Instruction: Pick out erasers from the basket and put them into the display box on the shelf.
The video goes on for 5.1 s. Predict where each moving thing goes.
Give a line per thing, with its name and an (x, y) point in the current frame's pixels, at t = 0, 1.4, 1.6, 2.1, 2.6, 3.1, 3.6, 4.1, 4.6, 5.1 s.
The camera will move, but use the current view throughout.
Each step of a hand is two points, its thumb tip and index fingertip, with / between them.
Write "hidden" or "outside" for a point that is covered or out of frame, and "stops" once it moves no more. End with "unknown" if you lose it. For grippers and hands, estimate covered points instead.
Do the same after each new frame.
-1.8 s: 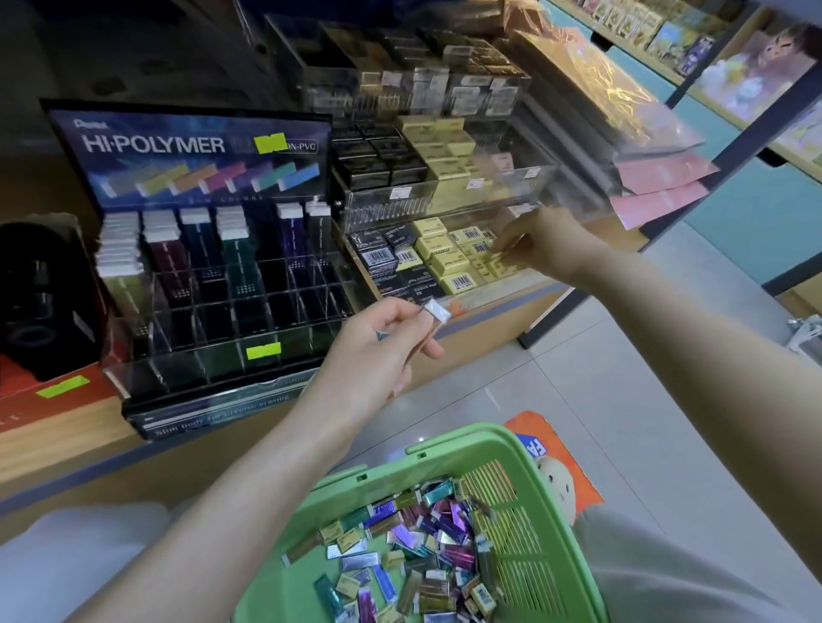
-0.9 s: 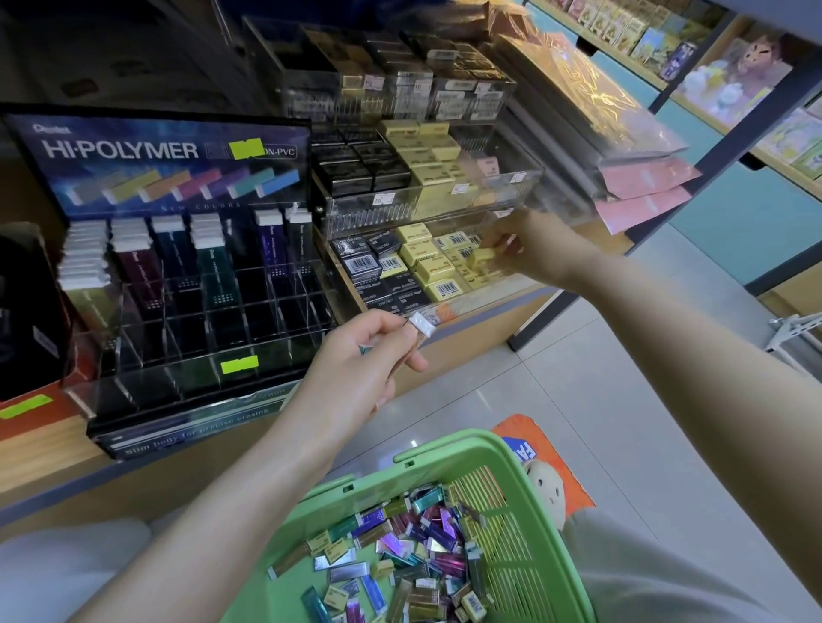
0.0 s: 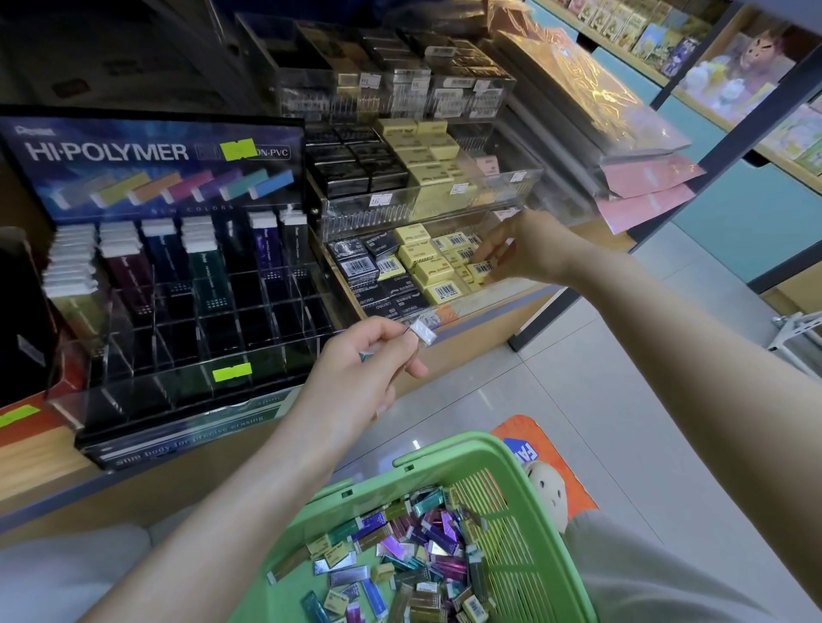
small yellow eraser: (480, 268) (502, 297) hidden hidden hidden hidden hidden hidden hidden hidden
slim brown eraser: (415, 339) (386, 356) (365, 335) (101, 276) (51, 309) (59, 310) (78, 328) (78, 324) stops
slim teal eraser: (366, 356) hidden (186, 486) outside outside outside outside (4, 416) (182, 246) (185, 263)
left hand: (410, 331)/(419, 354) (348, 358)/(351, 393) (265, 423)/(240, 378) outside/(2, 401) outside outside outside (22, 398)/outside (135, 426)/(167, 388) (134, 423)/(169, 387)
right hand: (486, 282)/(475, 263) (403, 347)/(399, 363) (389, 303)/(385, 319) (106, 244)/(87, 252) (33, 268)/(13, 262) (34, 278)/(20, 274) (52, 292)/(40, 280) (68, 435)/(46, 397) (188, 226)/(201, 217) (196, 236)/(197, 228)

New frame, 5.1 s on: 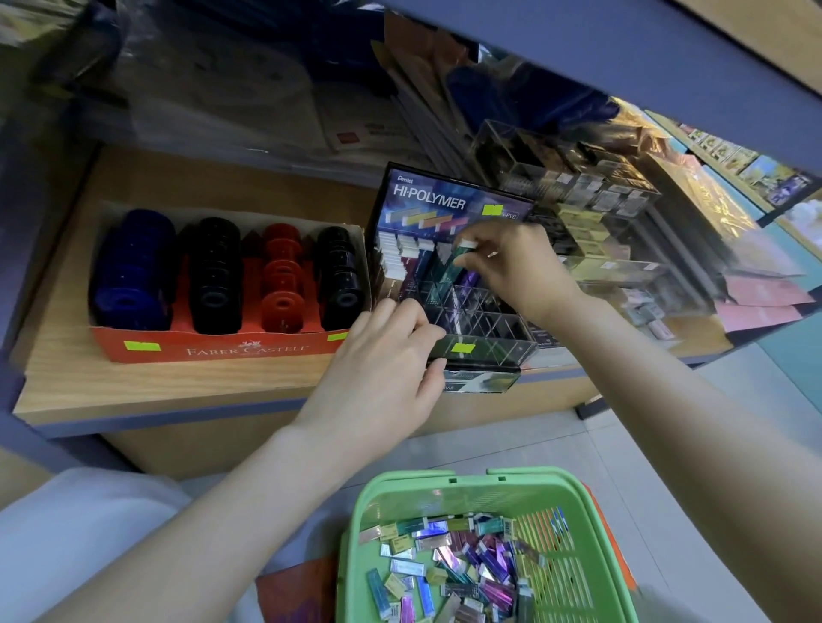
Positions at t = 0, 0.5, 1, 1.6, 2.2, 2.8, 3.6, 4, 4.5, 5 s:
slim teal eraser: (450, 271) (445, 284) (451, 288) stops
slim teal eraser: (379, 592) (379, 592) (379, 592) (379, 592) (379, 592) (379, 592) (386, 591) (434, 535) (403, 529) (393, 523)
slim blue eraser: (425, 596) (425, 596) (425, 596) (425, 596) (425, 596) hidden hidden (412, 545) hidden hidden
slim silver-grey eraser: (407, 566) (407, 566) (407, 566) (407, 566) (407, 566) (407, 566) hidden hidden (378, 542) (357, 552)
small yellow eraser: hidden hidden hidden hidden hidden hidden hidden (444, 540) (415, 573) (399, 572)
small yellow eraser: hidden hidden hidden hidden (436, 549) (414, 513) (396, 537) (392, 558) (412, 587) (394, 583)
left hand: (441, 356)/(431, 345) (445, 354)/(433, 342) (432, 412)/(437, 392) (423, 494)/(417, 470) (419, 497)/(427, 479) (420, 502)/(431, 504) (402, 524)/(414, 528) (393, 549)/(405, 536) (421, 525)/(426, 534) (407, 520)/(418, 536)
right hand: (457, 256)/(457, 252) (444, 287)/(449, 262) (524, 346)/(518, 341) (464, 591)/(460, 549) (435, 553)/(437, 551) (429, 559)/(429, 530) (402, 596)/(401, 576) (423, 545)/(430, 538) (452, 534)/(436, 527) outside/(412, 585)

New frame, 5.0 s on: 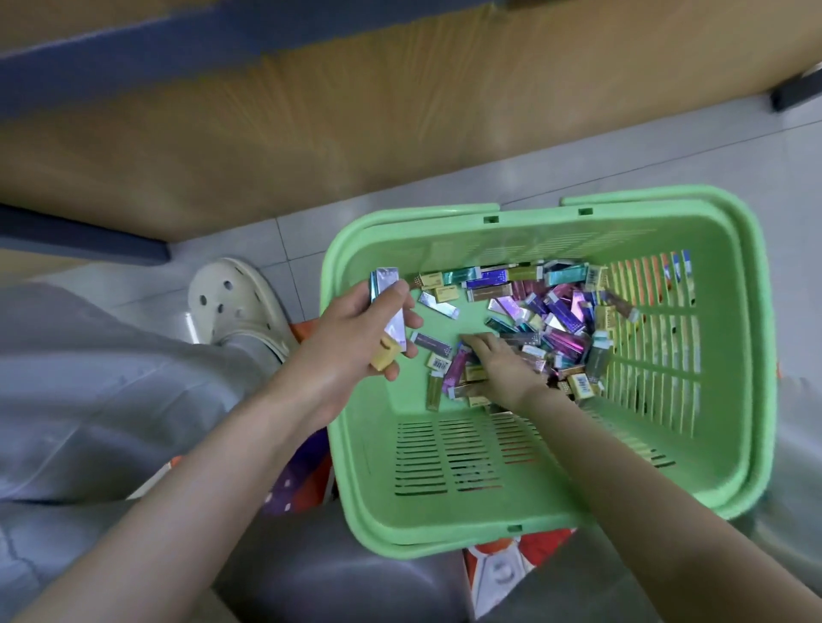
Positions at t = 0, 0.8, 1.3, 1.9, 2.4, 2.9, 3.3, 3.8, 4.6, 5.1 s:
slim teal eraser: (375, 288) (391, 299) (393, 314) (389, 214) hidden hidden hidden hidden hidden hidden
slim blue eraser: hidden hidden hidden (517, 230) hidden hidden hidden outside outside outside
slim silver-grey eraser: (390, 306) (403, 312) (385, 292) (412, 181) outside outside outside outside outside outside
slim brown eraser: hidden hidden (441, 312) (477, 256) hidden hidden hidden hidden outside outside
small yellow eraser: hidden hidden (469, 297) (613, 176) hidden outside outside outside outside outside
small yellow eraser: (389, 346) (404, 356) hidden hidden hidden hidden hidden hidden hidden hidden
small yellow eraser: (381, 358) (396, 369) (390, 383) (404, 372) outside hidden hidden hidden hidden hidden
left hand: (404, 282)/(418, 302) (423, 295)/(431, 314) (428, 304)/(431, 311) (500, 200)/(502, 233) unknown
right hand: (466, 393)/(461, 333) (474, 385)/(451, 364) (432, 313)/(441, 319) (560, 204)/(538, 102) unknown

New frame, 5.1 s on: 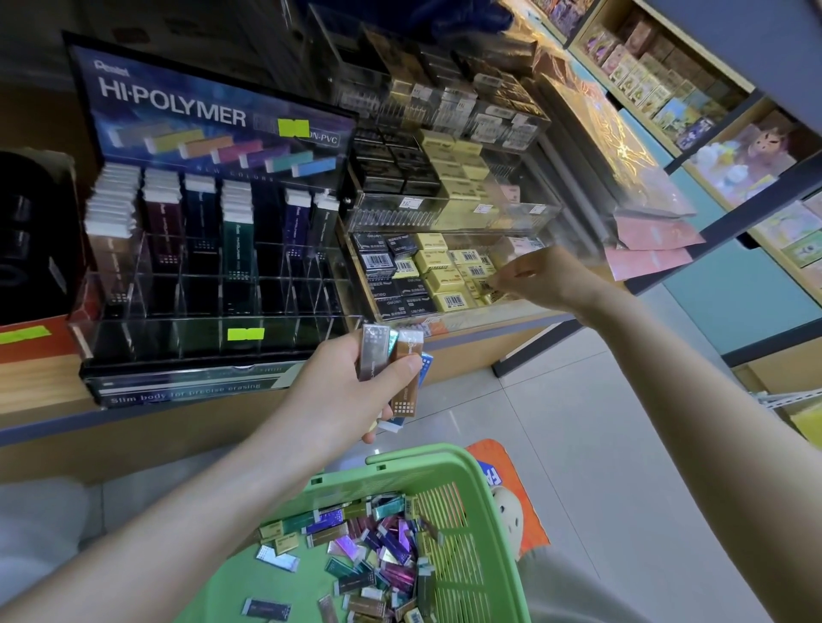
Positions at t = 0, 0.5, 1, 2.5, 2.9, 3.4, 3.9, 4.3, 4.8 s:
slim teal eraser: (392, 343) (391, 341) (395, 335) outside outside outside outside outside outside
slim blue eraser: (423, 369) (422, 368) (428, 369) (205, 202) (187, 211) (180, 208) hidden hidden hidden
slim silver-grey eraser: (374, 351) (373, 350) (377, 345) outside outside outside outside outside outside
slim brown eraser: (406, 372) (405, 372) (409, 368) (22, 284) outside outside (31, 300) (117, 207) (100, 261)
left hand: (415, 347)/(415, 357) (414, 348)/(414, 358) (419, 340)/(418, 351) (21, 241)/(13, 253) outside outside (37, 238)/(32, 252) outside outside
right hand: (490, 282)/(491, 286) (500, 295)/(497, 277) (513, 283)/(504, 279) (223, 181)/(227, 163) (212, 196)/(204, 179) (206, 174)/(181, 147) (19, 253)/outside (142, 168)/(139, 159) (118, 234)/(96, 221)

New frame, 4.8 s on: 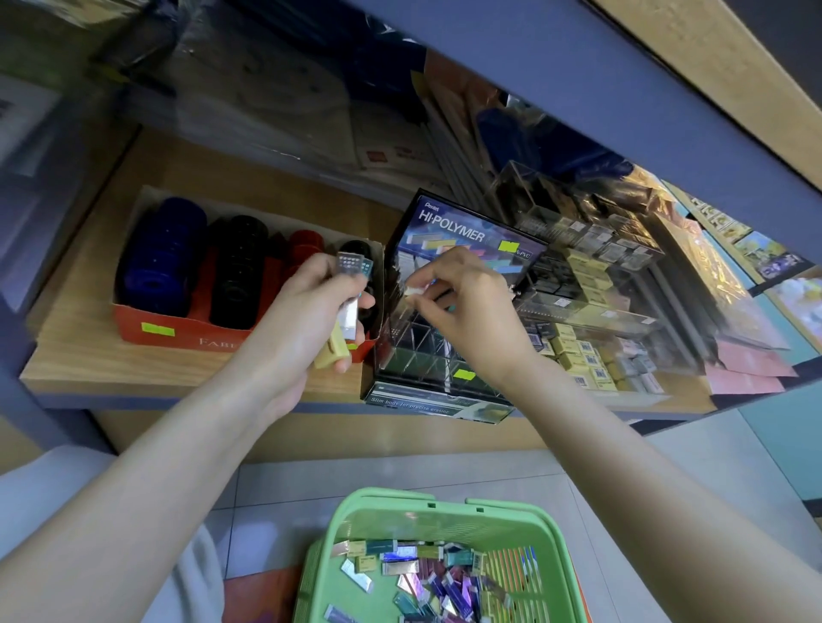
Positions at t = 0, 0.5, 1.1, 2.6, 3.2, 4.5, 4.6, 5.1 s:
slim teal eraser: (365, 268) (395, 328) (452, 350) (454, 307) (479, 338) (456, 316) stops
slim silver-grey eraser: (348, 293) (414, 325) (496, 380) (508, 303) hidden hidden hidden (500, 306)
small yellow eraser: hidden (368, 328) (429, 362) (416, 315) (434, 332) (405, 309) (412, 312) (477, 359)
small yellow eraser: (333, 348) (352, 388) (417, 421) (420, 377) hidden (368, 363) (371, 361) (429, 392)
left hand: (362, 276)/(369, 276) (431, 337)/(426, 336) (493, 360)/(485, 375) (455, 292)/(461, 308) (488, 329)/(483, 340) (420, 309)/(419, 296) (416, 303)/(423, 297) (486, 344)/(470, 338)
right hand: (415, 298)/(410, 290) (431, 338)/(410, 299) (484, 389)/(522, 383) (506, 305)/(515, 283) (487, 350)/(482, 326) (458, 308)/(467, 295) (463, 307)/(471, 290) (471, 375)/(487, 350)

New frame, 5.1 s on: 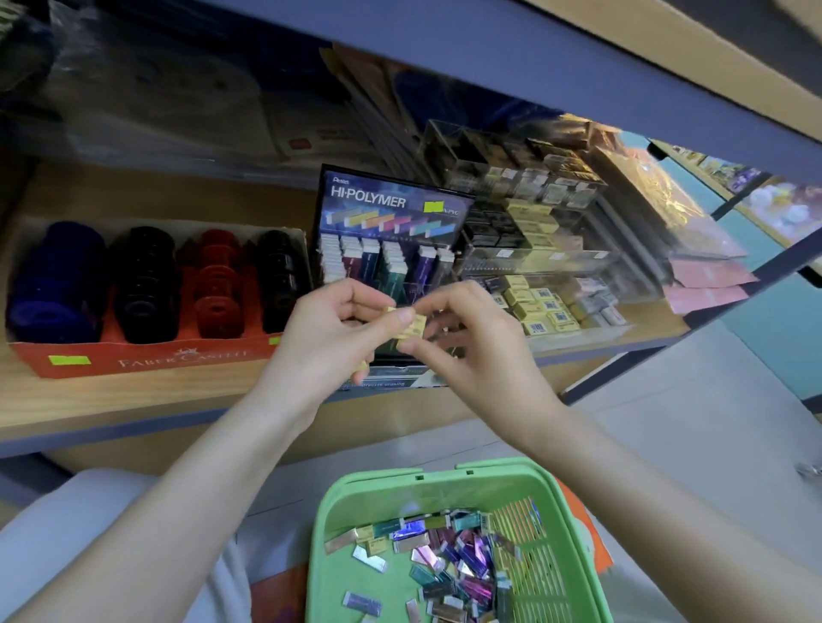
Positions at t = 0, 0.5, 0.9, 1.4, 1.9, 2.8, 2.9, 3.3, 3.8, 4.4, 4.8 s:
small yellow eraser: (410, 325) (575, 300) (568, 291) (558, 292) (555, 293) (555, 293) (555, 293) (555, 293) (555, 293) (555, 293) hidden
small yellow eraser: (361, 367) (430, 324) (477, 310) (501, 315) (519, 335) (585, 297) (580, 301) (569, 301) (572, 304) (572, 307) hidden
left hand: (408, 308)/(395, 306) (444, 333)/(447, 297) (493, 303)/(500, 304) (523, 325)/(516, 309) (517, 343)/(527, 325) (554, 330)/(539, 301) (554, 330)/(537, 301) (554, 330)/(536, 303) (555, 331)/(536, 303) (467, 466)/(466, 459) (424, 555)/(439, 524)
right hand: (400, 341)/(410, 314) (576, 309)/(580, 291) (574, 294)/(571, 278) (565, 296)/(554, 285) (544, 310)/(532, 306) (585, 304)/(584, 287) (578, 306)/(571, 289) (581, 305)/(563, 290) (580, 302)/(567, 301) (542, 465)/(538, 459) (477, 540)/(477, 496)

